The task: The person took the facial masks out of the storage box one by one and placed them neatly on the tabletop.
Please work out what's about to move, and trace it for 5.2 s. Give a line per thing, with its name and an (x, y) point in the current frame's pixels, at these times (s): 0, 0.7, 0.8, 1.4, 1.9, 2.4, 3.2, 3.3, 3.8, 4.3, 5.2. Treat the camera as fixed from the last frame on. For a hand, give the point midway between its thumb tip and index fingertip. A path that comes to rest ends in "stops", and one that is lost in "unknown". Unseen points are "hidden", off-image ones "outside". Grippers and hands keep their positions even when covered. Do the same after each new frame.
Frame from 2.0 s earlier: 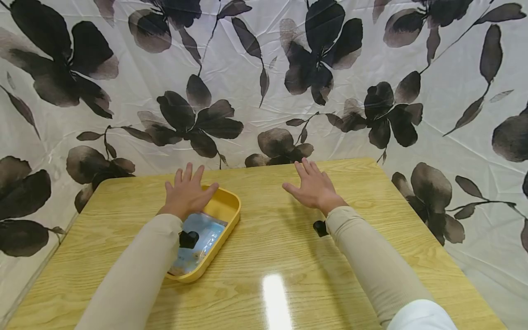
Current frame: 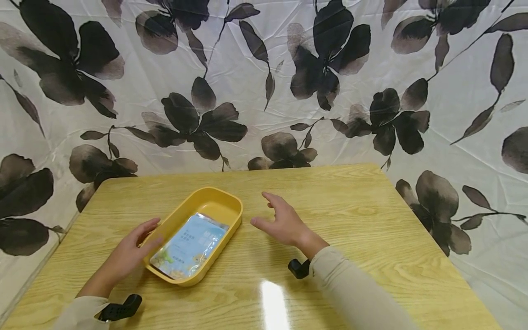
sky blue facial mask packet: (191, 246) (191, 246) (191, 246) (191, 246) (191, 246) (191, 246) (193, 253) (194, 253) (194, 253) (193, 251) (205, 230)
left hand: (156, 226) (158, 234) (158, 236) (161, 241) (164, 241) stops
right hand: (250, 204) (238, 215) (237, 216) (222, 219) (211, 220) (204, 230) (205, 237) (206, 237) (205, 236) (203, 239) (215, 220)

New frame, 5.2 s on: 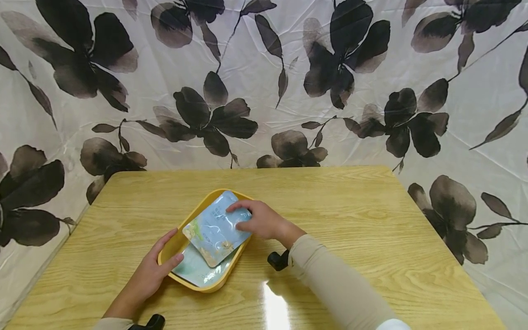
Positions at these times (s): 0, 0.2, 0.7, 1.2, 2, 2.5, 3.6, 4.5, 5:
sky blue facial mask packet: (219, 228) (227, 221) (255, 200) (280, 189) (300, 194) (290, 194) (277, 190) (276, 184) (276, 183)
right hand: (224, 218) (233, 210) (264, 194) (289, 185) (307, 190) (296, 191) (283, 189) (281, 184) (282, 183)

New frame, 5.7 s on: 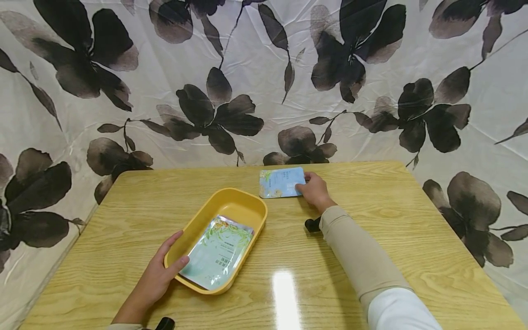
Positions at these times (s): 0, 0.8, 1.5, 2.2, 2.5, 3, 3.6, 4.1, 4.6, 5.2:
yellow plastic storage box: (217, 241) (216, 241) (216, 241) (217, 241) (216, 241) (216, 240) (216, 242) (216, 242) (208, 242) (206, 243)
mint green facial mask packet: (217, 252) (217, 252) (217, 252) (216, 252) (216, 253) (216, 252) (214, 250) (213, 249) (213, 236) (250, 200)
left hand: (180, 241) (179, 241) (179, 240) (179, 242) (179, 241) (179, 241) (180, 241) (178, 241) (170, 244) (170, 244)
right hand: (292, 178) (290, 173) (241, 187) (214, 226) (216, 228) (214, 226) (212, 239) (214, 239) (215, 224) (255, 191)

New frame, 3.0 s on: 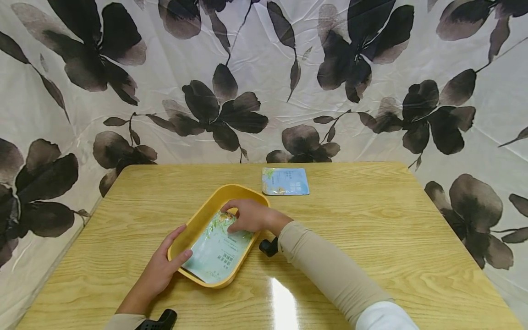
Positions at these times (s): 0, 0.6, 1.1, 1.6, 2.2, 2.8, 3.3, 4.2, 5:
yellow plastic storage box: (219, 236) (219, 237) (219, 237) (211, 237) stops
mint green facial mask packet: (219, 247) (218, 245) (216, 244) (217, 231) (254, 197) (318, 172) (342, 173) (340, 177) (331, 179)
left hand: (183, 235) (183, 235) (182, 235) (174, 238) (173, 238) (171, 239) (167, 243) (164, 246) (162, 246)
right hand: (217, 221) (216, 234) (217, 234) (219, 219) (259, 187) (322, 169) (343, 170) (340, 171) (333, 173)

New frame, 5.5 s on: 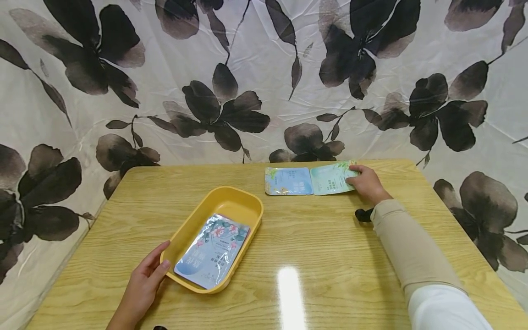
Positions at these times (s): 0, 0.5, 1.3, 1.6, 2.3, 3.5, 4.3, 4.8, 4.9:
lavender facial mask packet with pink flowers: (212, 251) (212, 251) (212, 251) (212, 251) (212, 251) (212, 251) (197, 255) stops
right hand: (339, 172) (340, 173) (344, 172) (345, 167) (277, 177) (209, 225) (212, 227) (212, 224) (212, 223)

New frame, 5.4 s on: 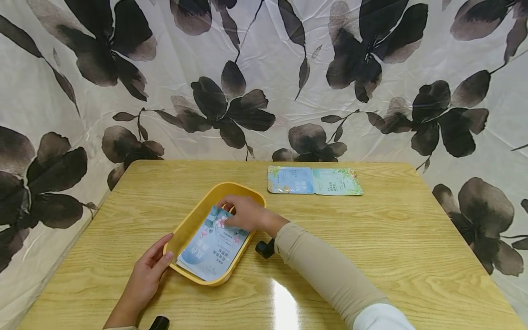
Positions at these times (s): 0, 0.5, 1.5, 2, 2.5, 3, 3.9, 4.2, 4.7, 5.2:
lavender facial mask packet with pink flowers: (214, 243) (210, 244) (216, 231) (257, 202) (292, 192) (292, 206) stops
right hand: (213, 215) (203, 231) (220, 221) (259, 196) (293, 188) (292, 201) (289, 205) (289, 204) (290, 203) (293, 201)

